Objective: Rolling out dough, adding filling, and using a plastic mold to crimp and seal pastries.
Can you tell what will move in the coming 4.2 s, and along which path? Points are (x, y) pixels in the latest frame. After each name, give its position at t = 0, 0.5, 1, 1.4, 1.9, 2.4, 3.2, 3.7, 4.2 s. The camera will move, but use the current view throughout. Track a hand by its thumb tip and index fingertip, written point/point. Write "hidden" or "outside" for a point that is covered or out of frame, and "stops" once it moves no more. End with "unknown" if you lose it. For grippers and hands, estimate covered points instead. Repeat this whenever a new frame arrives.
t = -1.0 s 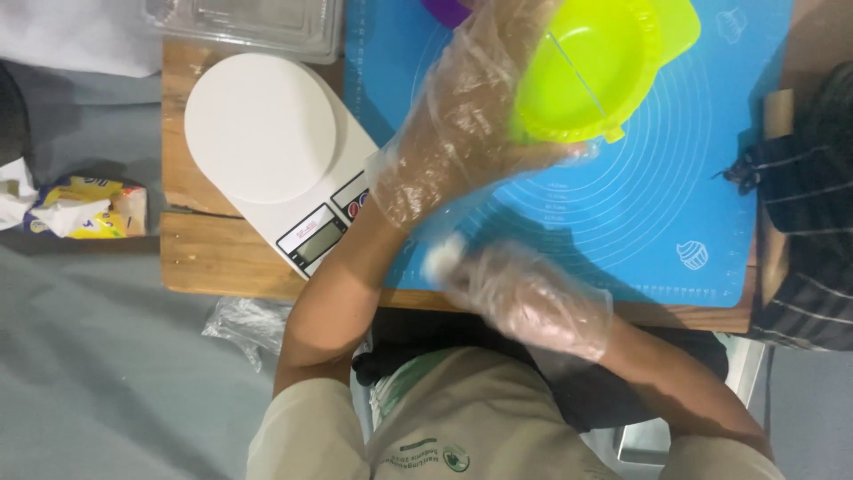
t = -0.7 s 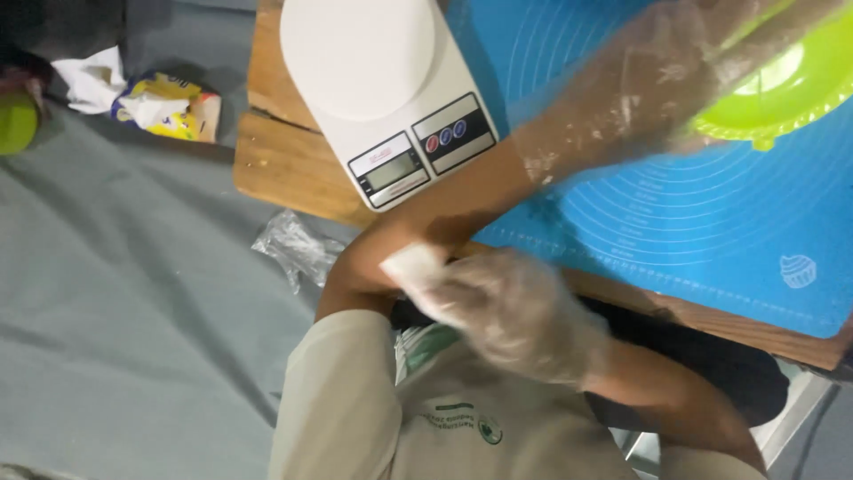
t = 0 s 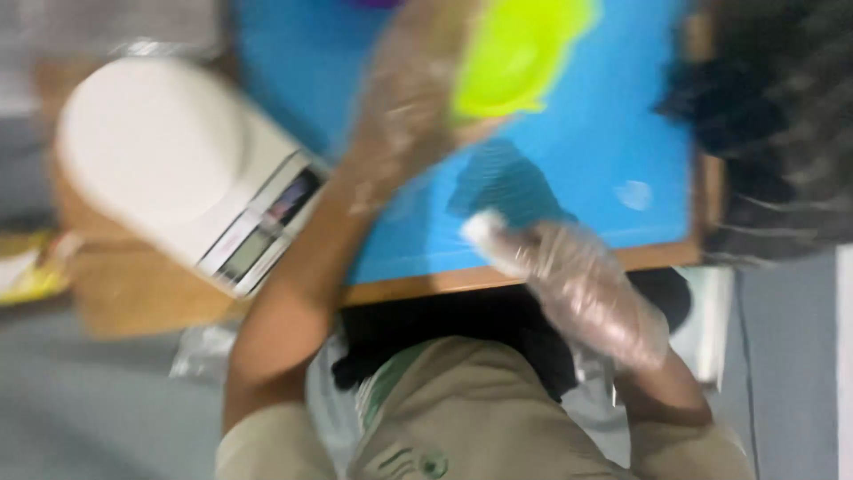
lime green plastic pastry mold: (517, 53) (552, 55) (521, 142) (505, 206) (424, 226) (400, 228) (155, 235) (46, 195) (44, 196)
small white tissue wad: (486, 235) (707, 267) (694, 77) outside outside outside (501, 3) outside (467, 15)
left hand: (531, 104)/outside (532, 113)/outside (496, 199)/(534, 81) (494, 252)/(507, 155) (448, 267)/(384, 198) (433, 266)/(349, 208) (269, 221)/(103, 246) (162, 199)/outside (162, 201)/outside
right hand: (494, 229)/(544, 268) (706, 235)/(719, 282) (703, 100)/(731, 95) outside outside outside (524, 49)/(519, 62) outside (486, 26)/(484, 22)

